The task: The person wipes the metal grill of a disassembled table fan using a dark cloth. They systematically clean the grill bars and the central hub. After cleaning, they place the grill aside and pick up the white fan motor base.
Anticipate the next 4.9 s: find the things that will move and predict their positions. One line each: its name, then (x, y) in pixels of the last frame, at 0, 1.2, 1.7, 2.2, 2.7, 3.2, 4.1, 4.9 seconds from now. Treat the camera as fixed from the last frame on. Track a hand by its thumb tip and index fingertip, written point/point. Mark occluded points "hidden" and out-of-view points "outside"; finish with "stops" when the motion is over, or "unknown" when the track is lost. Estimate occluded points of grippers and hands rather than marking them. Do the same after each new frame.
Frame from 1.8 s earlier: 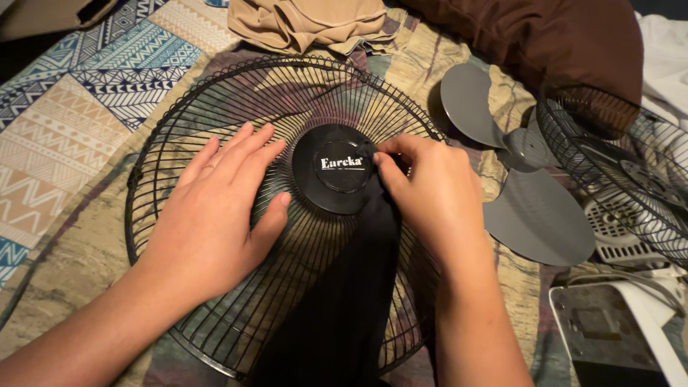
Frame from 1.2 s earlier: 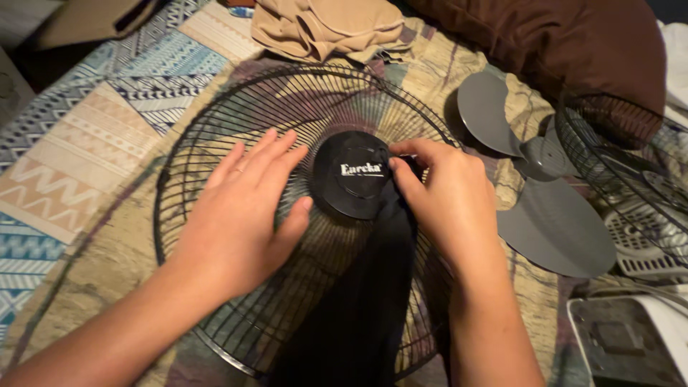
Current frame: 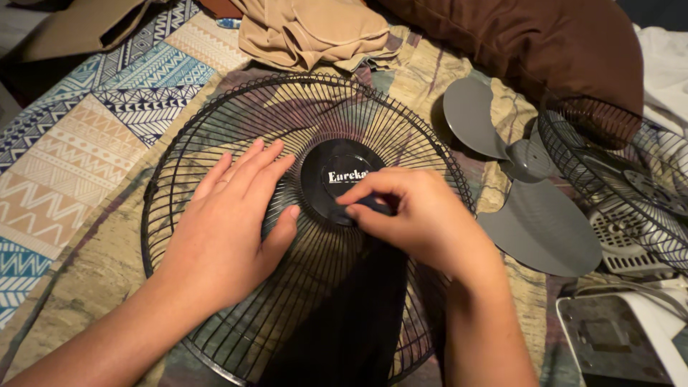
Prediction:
dark cloth: (349, 317) (329, 311) (338, 321) (323, 350) (344, 331) (340, 337) (334, 337) (338, 349)
left hand: (293, 215)/(284, 156) (293, 212)/(285, 155) (291, 212)/(284, 156) (290, 212)/(283, 155) (287, 210)/(282, 155) (286, 210)/(282, 155) (285, 209)/(283, 154) (281, 205)/(285, 155)
right hand: (353, 215)/(344, 201) (349, 193)/(340, 156) (379, 210)/(383, 192) (322, 241)/(305, 211) (375, 227)/(367, 208) (353, 232)/(340, 215) (327, 232)/(311, 198) (324, 254)/(302, 228)

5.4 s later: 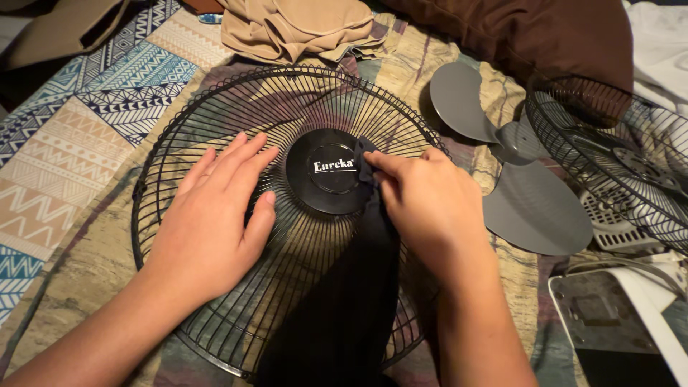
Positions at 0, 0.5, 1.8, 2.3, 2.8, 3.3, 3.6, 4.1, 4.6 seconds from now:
dark cloth: (339, 301) (334, 316) (339, 326) (349, 320) (352, 316) (348, 324) (336, 326) (345, 310) (334, 322)
right hand: (383, 179)/(373, 157) (324, 213)/(284, 191) (342, 234)/(343, 223) (355, 225)/(342, 206) (389, 210)/(387, 202) (365, 213)/(369, 201) (328, 216)/(327, 206) (368, 204)/(363, 186) (329, 225)/(346, 208)

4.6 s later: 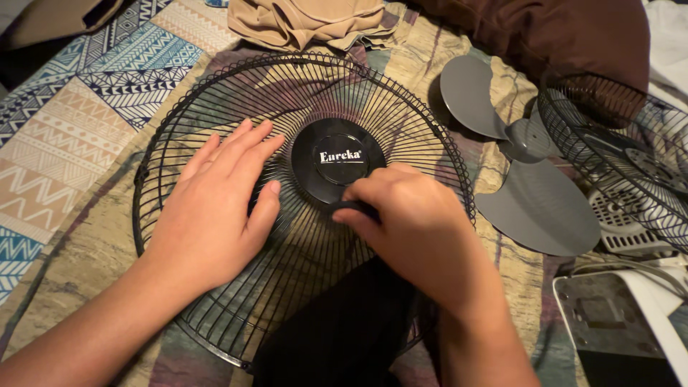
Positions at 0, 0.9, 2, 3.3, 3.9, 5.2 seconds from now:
dark cloth: (344, 317) (342, 317) (340, 305) (336, 306) (335, 308) (324, 338)
right hand: (340, 218)/(358, 201) (339, 224)/(337, 211) (366, 159)/(362, 128) (339, 170)/(339, 126) (331, 191)/(308, 159) (299, 220)/(285, 184)

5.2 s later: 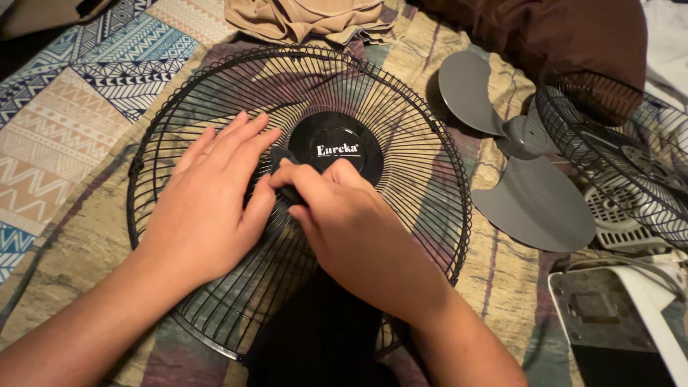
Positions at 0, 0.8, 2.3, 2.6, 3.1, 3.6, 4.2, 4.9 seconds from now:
dark cloth: (317, 328) (328, 349) (343, 296) (347, 295) (331, 317) (327, 314) (330, 304) (329, 309)
left hand: (268, 182)/(270, 129) (270, 182)/(271, 130) (336, 223)/(332, 212) (291, 181)/(288, 174) (255, 172)/(255, 128) (260, 176)/(262, 133) (261, 178)/(267, 137) (261, 182)/(269, 141)
right hand: (294, 211)/(280, 174) (347, 308)/(332, 304) (352, 194)/(349, 177) (361, 178)/(358, 160) (305, 217)/(285, 191) (308, 203)/(287, 152) (339, 181)/(316, 147) (317, 193)/(303, 153)

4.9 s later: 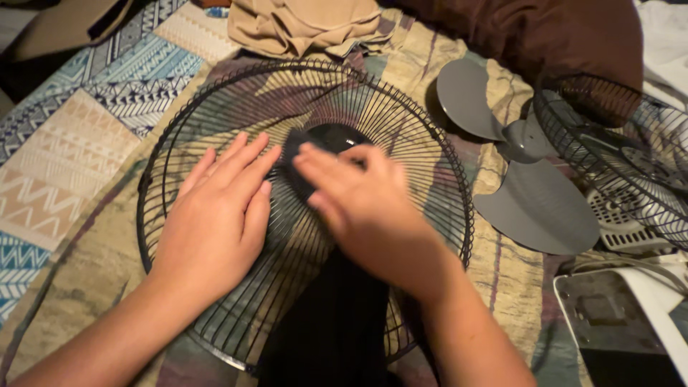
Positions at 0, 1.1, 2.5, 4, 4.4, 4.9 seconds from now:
dark cloth: (333, 312) (334, 303) (320, 333) (332, 318) (324, 332) (327, 308)
right hand: (320, 199)/(305, 160) (331, 185)/(327, 144) (313, 216)/(316, 173) (341, 188)/(370, 163) (309, 221)/(314, 187) (340, 174)/(357, 138)

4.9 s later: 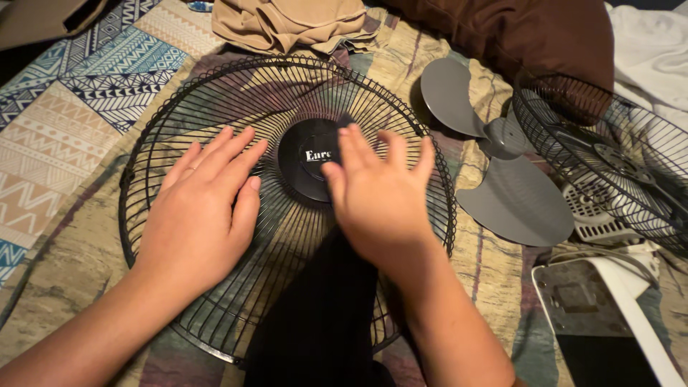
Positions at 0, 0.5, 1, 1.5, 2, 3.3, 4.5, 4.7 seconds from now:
dark cloth: (317, 301) (325, 307) (340, 295) (340, 283) (344, 285) (357, 293) (349, 293) (344, 294)
left hand: (255, 183)/(259, 142) (264, 186)/(264, 141) (295, 195)/(295, 140) (323, 202)/(328, 153) (323, 202)/(327, 155) (322, 200)/(327, 152) (323, 204)/(327, 157) (323, 205)/(326, 157)
right hand: (328, 168)/(345, 132) (362, 182)/(376, 149) (374, 165)/(391, 134) (405, 161)/(409, 135) (395, 167)/(397, 137) (429, 200)/(425, 178) (375, 196)/(359, 177) (366, 198)/(348, 180)

